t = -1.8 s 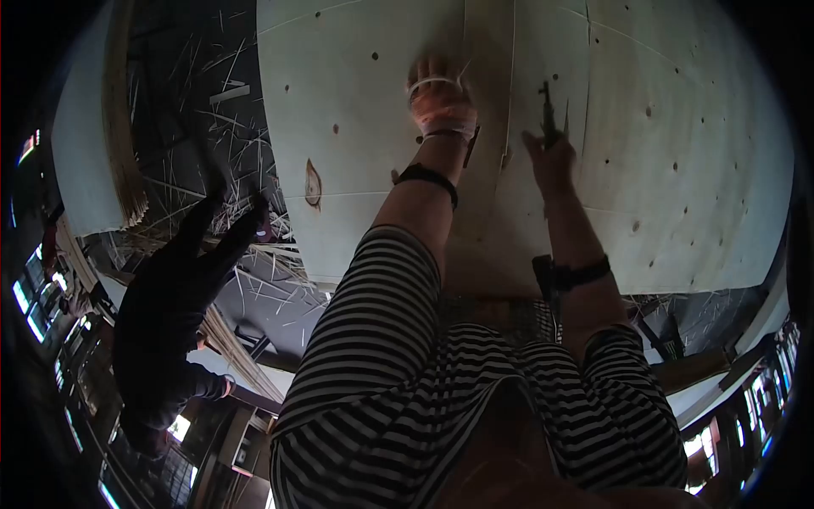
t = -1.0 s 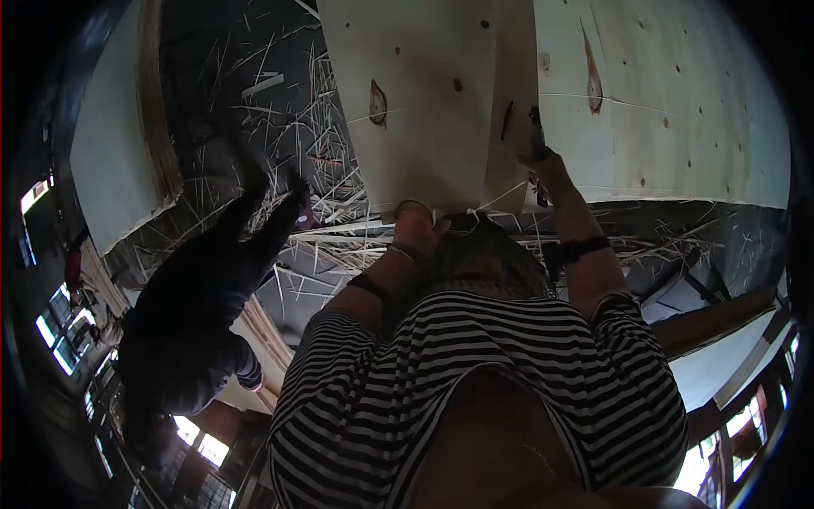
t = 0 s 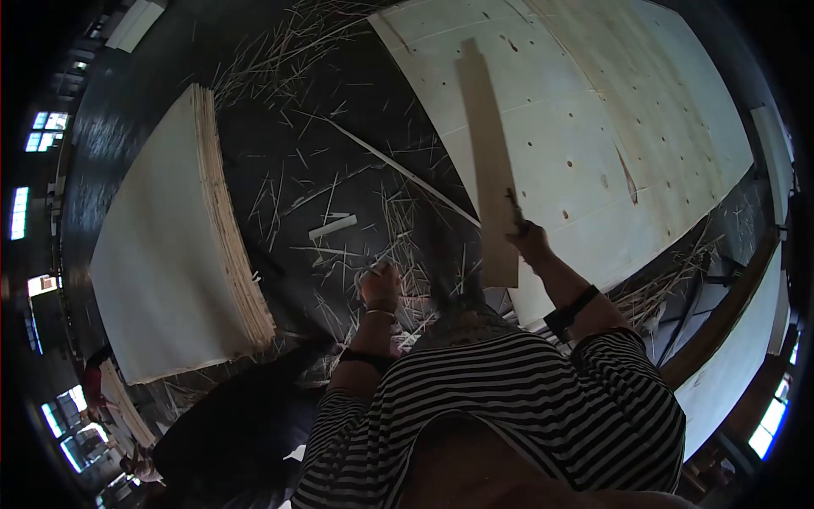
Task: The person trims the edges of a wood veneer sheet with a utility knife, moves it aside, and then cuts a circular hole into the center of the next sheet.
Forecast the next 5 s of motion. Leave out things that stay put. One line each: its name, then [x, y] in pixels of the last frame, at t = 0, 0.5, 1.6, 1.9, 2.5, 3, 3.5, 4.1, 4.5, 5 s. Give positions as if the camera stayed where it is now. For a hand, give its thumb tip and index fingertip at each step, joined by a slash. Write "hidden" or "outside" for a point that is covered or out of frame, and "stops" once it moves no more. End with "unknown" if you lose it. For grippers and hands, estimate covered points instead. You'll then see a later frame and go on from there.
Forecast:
utility knife with wrapped handle: [516, 214] [518, 112] [447, 6] outside [387, 16] [393, 4] [383, 5] [441, 11] outside outside
long narrow veneer strips: [490, 165] [525, 84] [489, 19] stops
roll of white tape: [376, 272] [276, 200] outside outside outside outside outside outside [552, 34] [544, 19]
left hand: [390, 265]/[394, 273] [292, 202]/[287, 199] outside outside outside outside outside outside [539, 29]/[544, 40] [529, 15]/[533, 21]
right hand: [505, 237]/[512, 229] [499, 108]/[507, 119] [449, 1]/[447, 5] outside [388, 7]/[385, 11] outside/[388, 11] outside/[383, 3] [449, 5]/[444, 10] outside outside

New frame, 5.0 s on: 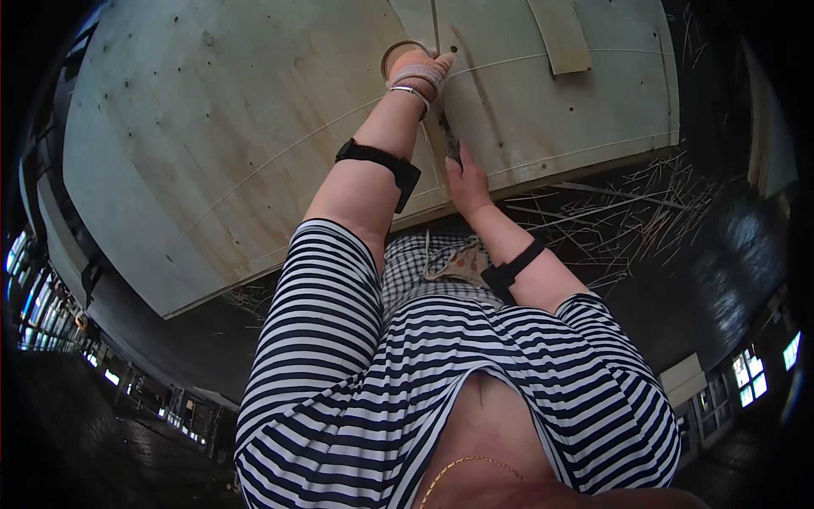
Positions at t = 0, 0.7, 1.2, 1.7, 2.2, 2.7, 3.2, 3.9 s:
utility knife with wrapped handle: [452, 143] [473, 185] [573, 41] [464, 84] [279, 102] [172, 92] [181, 92] [229, 104]
long narrow veneer strips: [560, 32] [560, 32] [560, 32] [405, 11] [259, 96] [255, 84] stops
roll of white tape: [406, 61] [367, 124] [327, 356] [286, 262] [264, 141] [264, 143] [279, 138] [189, 103]
thin veneer offcut: [435, 32] [371, 92] [291, 320] hidden hidden hidden hidden hidden
left hand: [449, 57]/[430, 62] [412, 107]/[418, 112] [333, 337]/[336, 326] [295, 244]/[287, 239] [283, 138]/[278, 123] [271, 130]/[274, 126] [290, 126]/[292, 116] [197, 97]/[195, 81]
right hand: [448, 158]/[461, 136] [470, 193]/[477, 171] [564, 60]/[585, 52] [457, 112]/[456, 96] [303, 111]/[314, 98] [195, 82]/[200, 69] [206, 82]/[212, 71] [261, 100]/[266, 91]

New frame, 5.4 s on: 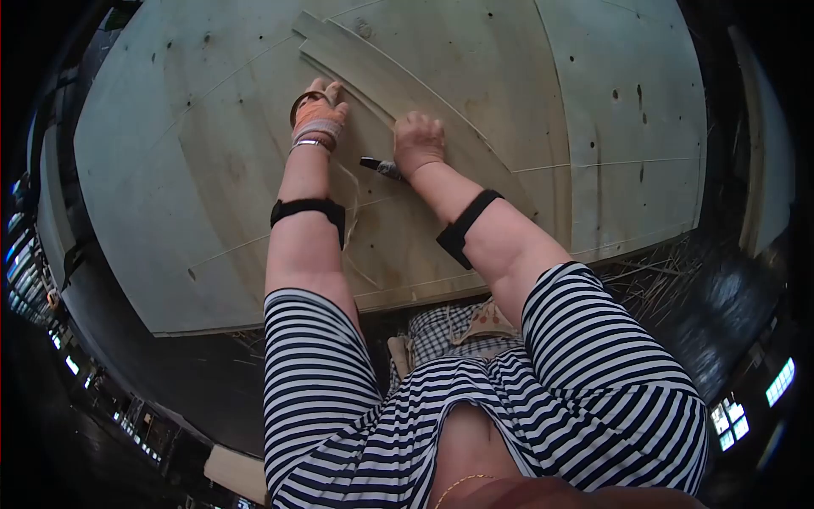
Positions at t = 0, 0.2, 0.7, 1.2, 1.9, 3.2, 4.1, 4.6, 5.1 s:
utility knife with wrapped handle: [385, 168] [385, 168] [385, 168] [385, 168] [385, 168] [385, 168] [395, 171] [457, 150] [438, 214]
long narrow veneer strips: [382, 95] [382, 95] [382, 95] [382, 95] [382, 95] [382, 95] [382, 95] [459, 147] [418, 204]
roll of white tape: [313, 108] [306, 133] [517, 60] [526, 29] [510, 22] [535, 113] [303, 278] [261, 320] [321, 313]
thin veneer sliver: [362, 99] [444, 104] [526, 86] [509, 74] [524, 105] [524, 105] hidden hidden hidden
left hand: [345, 105]/[337, 83] [337, 117]/[313, 106] [551, 84]/[544, 57] [556, 53]/[548, 25] [542, 46]/[518, 39] [553, 141]/[541, 137] [325, 258]/[320, 263] [277, 310]/[273, 318] [346, 314]/[334, 314]
right hand: [403, 135]/[400, 131] [456, 135]/[456, 131] [565, 144]/[572, 144] [570, 118]/[576, 118] [547, 39]/[553, 40] [565, 129]/[571, 128] [422, 203]/[423, 172] [473, 203]/[484, 187] [436, 240]/[441, 218]

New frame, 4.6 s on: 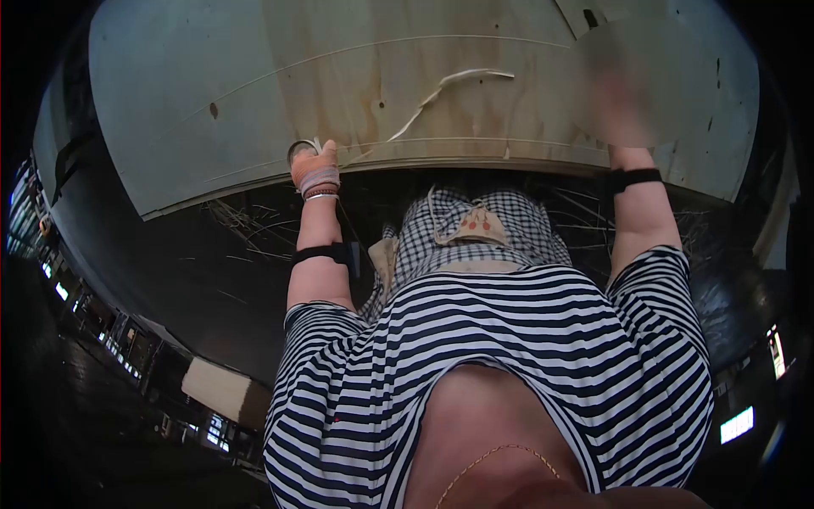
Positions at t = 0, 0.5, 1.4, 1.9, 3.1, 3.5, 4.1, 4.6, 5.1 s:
utility knife with wrapped handle: [593, 23] [568, 69] [447, 164] [441, 149] [459, 169] [500, 188] [505, 189] [538, 204] [533, 153]
long narrow veneer strips: [585, 25] [543, 54] [365, 28] [374, 37] stops
roll of white tape: [304, 155] [399, 145] [406, 89] [412, 89] [410, 94] [409, 94] [471, 136] [486, 120] [474, 137]
left hand: [331, 142]/[319, 156] [433, 150]/[413, 150] [429, 116]/[432, 89] [439, 116]/[431, 84] [443, 120]/[432, 82] [443, 117]/[433, 82] [495, 165]/[478, 147] [509, 155]/[486, 139] [496, 174]/[475, 157]
right hand: [594, 73]/[606, 64] [558, 91]/[565, 73] [440, 172]/[453, 168] [438, 164]/[448, 164] [453, 182]/[462, 184] [491, 195]/[499, 198] [496, 199]/[503, 200] [515, 200]/[525, 202] [505, 159]/[520, 157]

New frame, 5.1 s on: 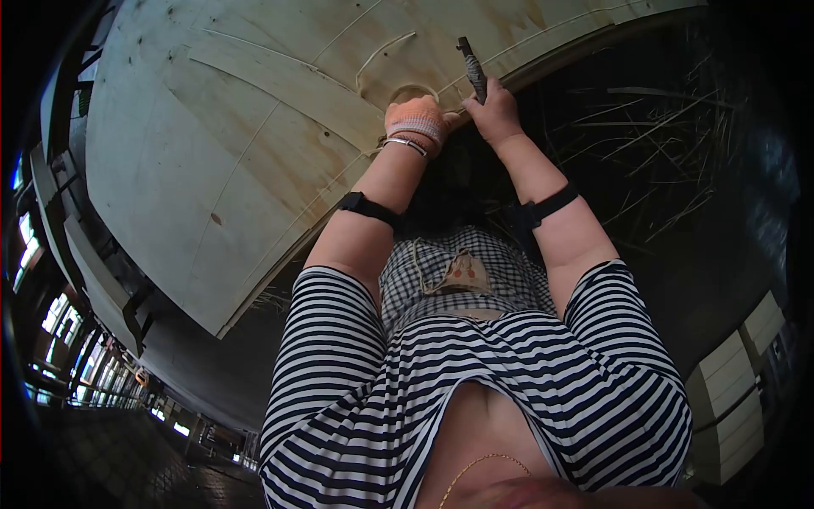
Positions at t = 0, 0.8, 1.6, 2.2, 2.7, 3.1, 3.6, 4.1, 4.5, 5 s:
utility knife with wrapped handle: [474, 73] [403, 78] [296, 184] [198, 314] [201, 346] [189, 341] [168, 350] [118, 319] [89, 268] [57, 206]
long narrow veneer strips: [295, 92] [295, 92] [266, 118] [187, 284] [189, 322] [181, 320] [154, 329] [117, 297] [104, 284] [67, 226]
roll of white tape: [412, 101] [355, 185] [193, 270] [185, 325] [222, 349] [207, 356] [173, 350] [128, 321] [109, 302] [72, 250]
left hand: [458, 119]/[431, 119] [379, 188]/[380, 173] [191, 255]/[189, 249] [176, 320]/[178, 311] [225, 354]/[229, 351] [208, 358]/[209, 353] [172, 350]/[173, 343] [127, 318]/[129, 315] [109, 297]/[110, 296] [73, 246]/[74, 245]
right hand: [461, 100]/[475, 89] [399, 104]/[411, 77] [293, 205]/[296, 193] [209, 331]/[210, 321] [211, 357]/[211, 352] [197, 350]/[196, 345] [173, 356]/[172, 352] [123, 324]/[123, 322] [93, 275]/[92, 270] [60, 212]/[60, 207]

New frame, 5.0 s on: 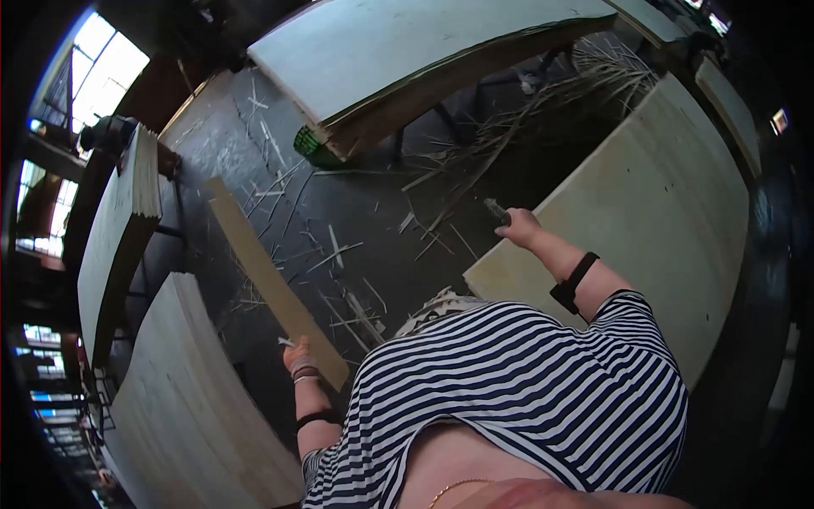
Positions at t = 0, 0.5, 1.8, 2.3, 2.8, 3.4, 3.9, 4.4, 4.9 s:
utility knife with wrapped handle: [500, 214] [327, 103] [316, 14] [576, 15] hidden hidden hidden hidden hidden
long narrow veneer strips: [271, 282] [246, 235] [221, 147] [426, 29] [476, 36] [529, 89] [527, 140] [539, 131] [527, 147]
roll of white tape: [287, 344] [258, 273] [231, 168] [411, 30] [459, 44] [507, 99] [503, 141] [521, 124] [510, 138]
large pale veneer sheet: [420, 48] [365, 39] outside [495, 7] [550, 45] [569, 135] [572, 167] [570, 188] [547, 212]
left hand: [304, 337]/[298, 336] [270, 263]/[268, 273] [242, 154]/[242, 166] [417, 24]/[428, 29] [471, 44]/[476, 49] [515, 103]/[518, 107] [507, 154]/[509, 157] [516, 137]/[517, 138] [513, 155]/[513, 157]
right hand: [497, 231]/[507, 223] [334, 112]/[339, 104] [329, 11]/[329, 12] [565, 12]/[575, 22] [544, 232]/[544, 241] [471, 215]/[470, 221] [489, 224]/[485, 231] [444, 217]/[438, 223] [410, 241]/[400, 245]

